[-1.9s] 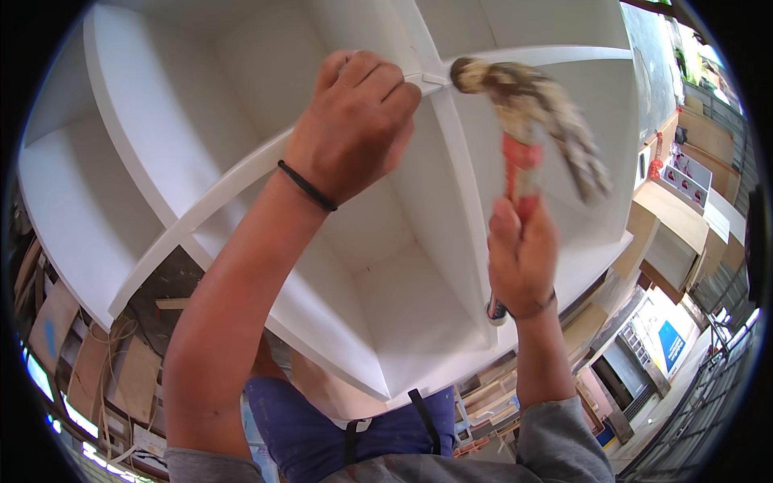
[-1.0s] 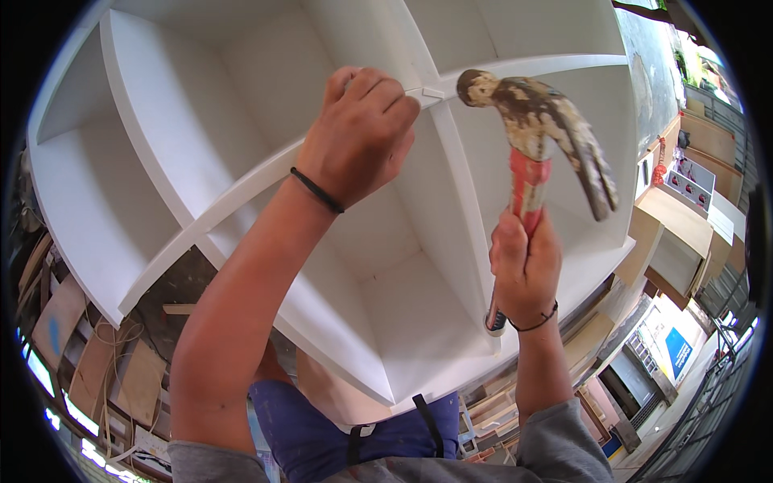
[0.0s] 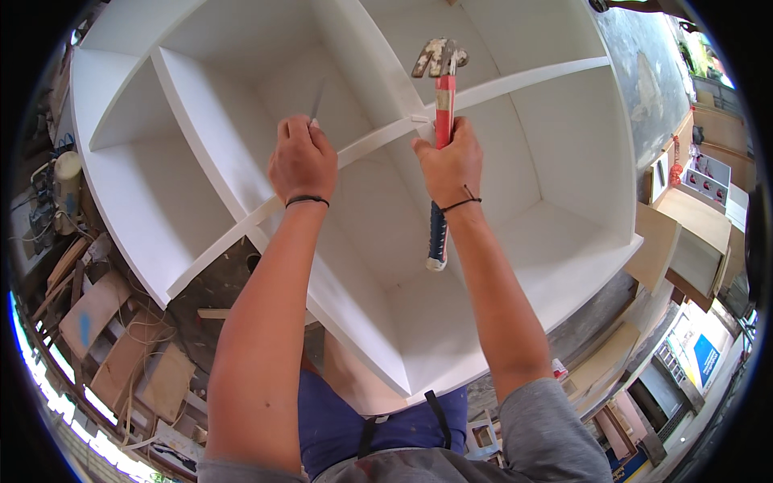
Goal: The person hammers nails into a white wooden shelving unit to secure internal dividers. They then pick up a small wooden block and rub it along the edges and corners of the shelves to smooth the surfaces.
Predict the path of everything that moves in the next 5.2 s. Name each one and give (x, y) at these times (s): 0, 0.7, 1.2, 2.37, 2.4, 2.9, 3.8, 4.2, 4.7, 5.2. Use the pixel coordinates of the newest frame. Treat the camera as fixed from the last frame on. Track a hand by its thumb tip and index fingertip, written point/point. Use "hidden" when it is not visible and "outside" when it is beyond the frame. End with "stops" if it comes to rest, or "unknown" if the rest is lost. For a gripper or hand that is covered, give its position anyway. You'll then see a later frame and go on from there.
red-handled claw hammer: (443, 135) (441, 131) (457, 133) (508, 149) stops
flat metal blade: (316, 101) (324, 108) (326, 105) (318, 104) (318, 103) (319, 104) (406, 164) (478, 173) (446, 130) (446, 126)
left hand: (313, 124)/(307, 124) (321, 129)/(316, 129) (322, 130)/(316, 128) (313, 127)/(307, 129) (313, 126)/(307, 129) (314, 128)/(308, 130) (391, 195)/(386, 194) (371, 128)/(366, 118) (384, 131)/(378, 123) (387, 141)/(407, 125)
right hand: (421, 138)/(440, 133) (424, 134)/(438, 133) (434, 136)/(443, 131) (496, 147)/(513, 139) (495, 145)/(512, 138) (487, 138)/(505, 133) (406, 168)/(392, 155) (456, 177)/(457, 176) (423, 140)/(436, 138) (434, 139)/(433, 134)

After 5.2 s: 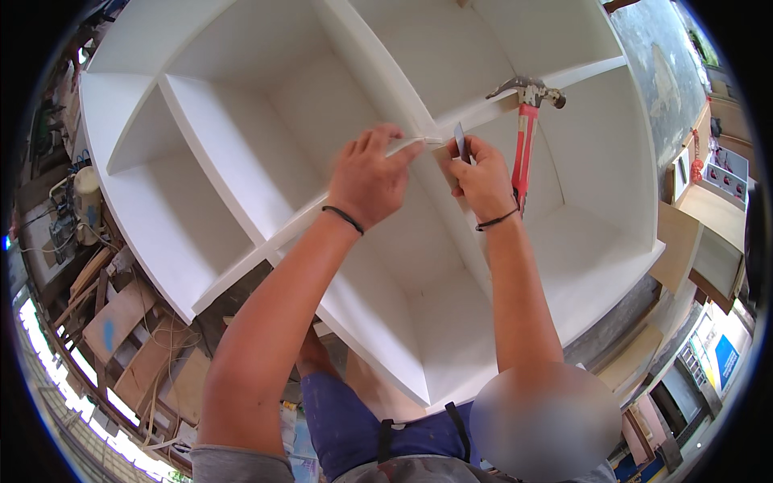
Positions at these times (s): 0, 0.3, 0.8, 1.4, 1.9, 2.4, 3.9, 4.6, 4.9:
flat metal blade: (460, 142) (460, 142) (471, 121) (481, 168) (410, 183) (413, 172) (411, 173) (422, 179) (426, 177)
left hand: (400, 162)/(420, 145) (403, 164)/(429, 149) (402, 169)/(428, 155) (407, 156)/(428, 153) (427, 144)/(425, 141) (433, 142)/(428, 136) (427, 130)/(429, 132) (428, 142)/(428, 147) (425, 140)/(434, 143)
right hand: (448, 157)/(447, 151) (453, 162)/(446, 151) (464, 139)/(465, 145) (480, 180)/(467, 170) (421, 169)/(419, 169) (426, 161)/(423, 160) (427, 156)/(427, 160) (437, 158)/(428, 157) (441, 158)/(431, 158)

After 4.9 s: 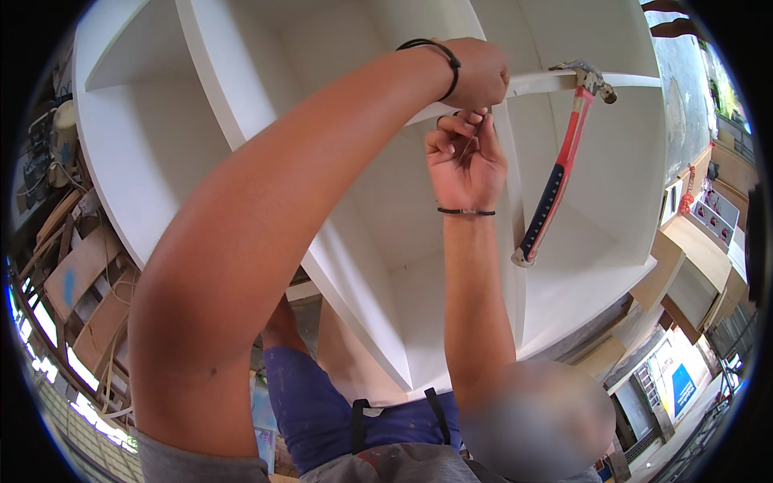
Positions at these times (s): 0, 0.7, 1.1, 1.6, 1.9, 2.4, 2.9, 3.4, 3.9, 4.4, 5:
flat metal blade: (473, 133) (524, 141) (512, 109) stops
left hand: (484, 91)/(485, 100) (474, 89)/(482, 101) (475, 98)/(487, 100) (472, 108)/(491, 94) (472, 107)/(489, 101) (472, 107)/(480, 103) (474, 105)/(485, 103) (475, 97)/(485, 93) (474, 108)/(487, 97) stops
right hand: (494, 116)/(486, 113) (490, 120)/(515, 120) (488, 111)/(505, 106) (487, 110)/(503, 108) (488, 111)/(504, 107) (488, 113)/(504, 106) (490, 114)/(505, 109) stops

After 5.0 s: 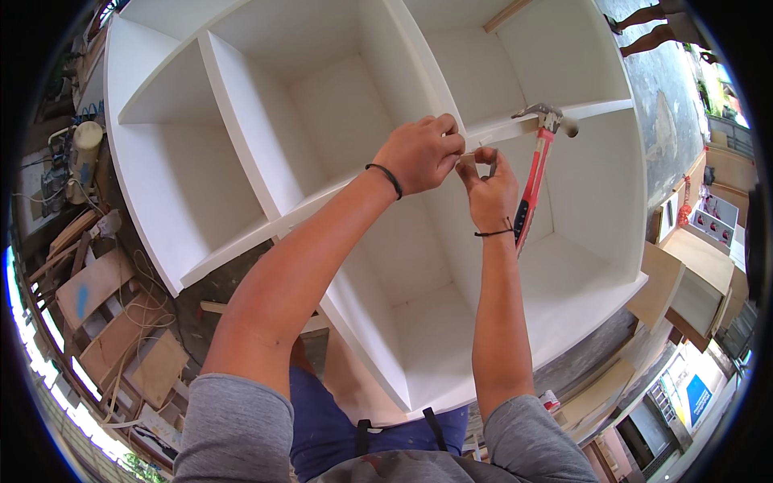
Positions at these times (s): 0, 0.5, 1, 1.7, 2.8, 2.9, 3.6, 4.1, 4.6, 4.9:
flat metal blade: (482, 157) (480, 159) (478, 162) (473, 158) (488, 160) (489, 160) (484, 162) (480, 158) (508, 147) (519, 188)
left hand: (451, 155)/(453, 156) (450, 157)/(452, 155) (452, 167)/(449, 162) (456, 148)/(461, 154) (439, 158)/(447, 158) (444, 157)/(451, 160) (445, 162)/(450, 157) (443, 167)/(451, 155) (446, 150)/(435, 140) (463, 150)/(424, 148)
right hand: (459, 164)/(474, 159) (462, 166)/(473, 158) (464, 165)/(471, 156) (462, 164)/(467, 154) (473, 159)/(468, 157) (473, 160)/(468, 157) (470, 164)/(471, 152) (472, 161)/(464, 150) (486, 149)/(486, 144) (495, 178)/(491, 176)

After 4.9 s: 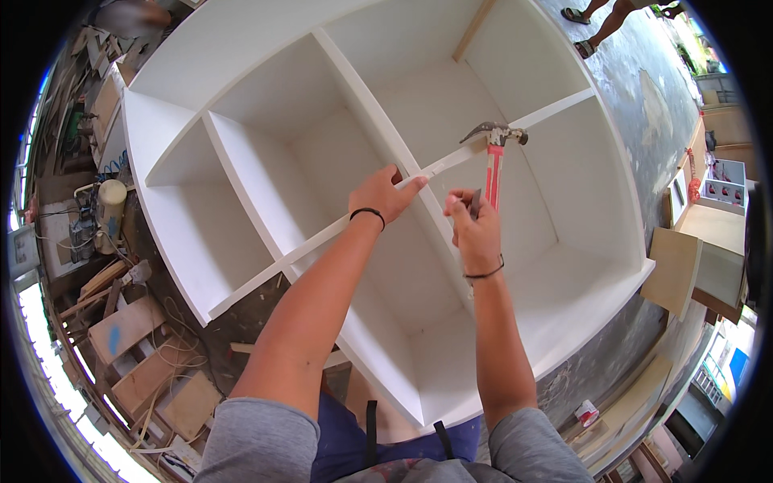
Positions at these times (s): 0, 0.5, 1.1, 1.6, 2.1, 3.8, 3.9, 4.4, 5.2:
red-handled claw hammer: (492, 196) (492, 196) (498, 195) (475, 242) (466, 240) (411, 138) (387, 59) (382, 44) (553, 437)
flat metal blade: (475, 203) (440, 235) (308, 173) (308, 180) (310, 179) (321, 186) (326, 182) (328, 185) (305, 169)
left hand: (424, 181)/(396, 185) (421, 261)/(415, 234) (318, 181)/(319, 195) (316, 193)/(317, 205) (316, 193)/(318, 204) (322, 194)/(325, 204) (329, 192)/(330, 203) (331, 196)/(332, 205) (313, 177)/(313, 184)
right hand: (449, 199)/(449, 197) (436, 227)/(424, 218) (487, 174)/(506, 168) (462, 234)/(468, 243) (449, 233)/(462, 235) (389, 116)/(396, 135) (353, 42)/(368, 59) (345, 29)/(366, 32) (546, 427)/(552, 428)

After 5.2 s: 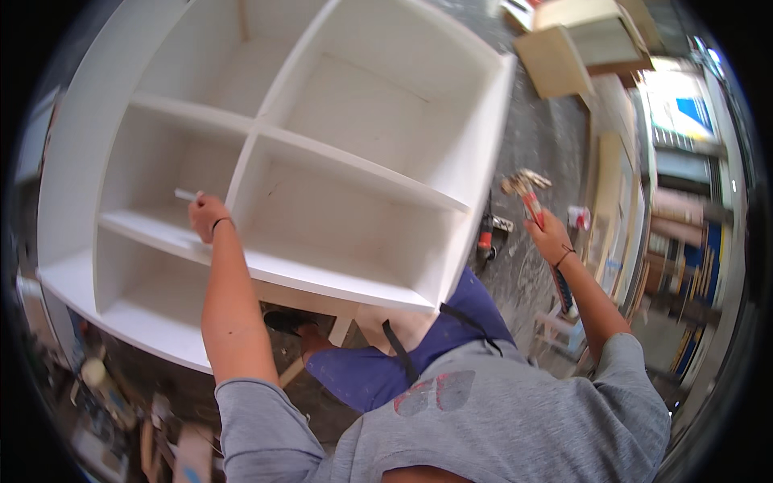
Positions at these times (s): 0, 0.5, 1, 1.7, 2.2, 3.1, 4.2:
red-handled claw hammer: (542, 229) (537, 310) (529, 266) (540, 266) hidden hidden (346, 477)
flat metal blade: (187, 194) (219, 372) (364, 454) (440, 436) (456, 450) outside outside
left hand: (196, 194)/(201, 201) (225, 368)/(228, 370) (362, 456)/(368, 450) (440, 432)/(447, 426) (457, 450)/(460, 445) outside outside
right hand: (525, 224)/(533, 223) (528, 313)/(528, 313) (522, 273)/(525, 277) (541, 276)/(544, 277) (475, 318)/(475, 313) (376, 392)/(372, 383) (359, 480)/(350, 473)

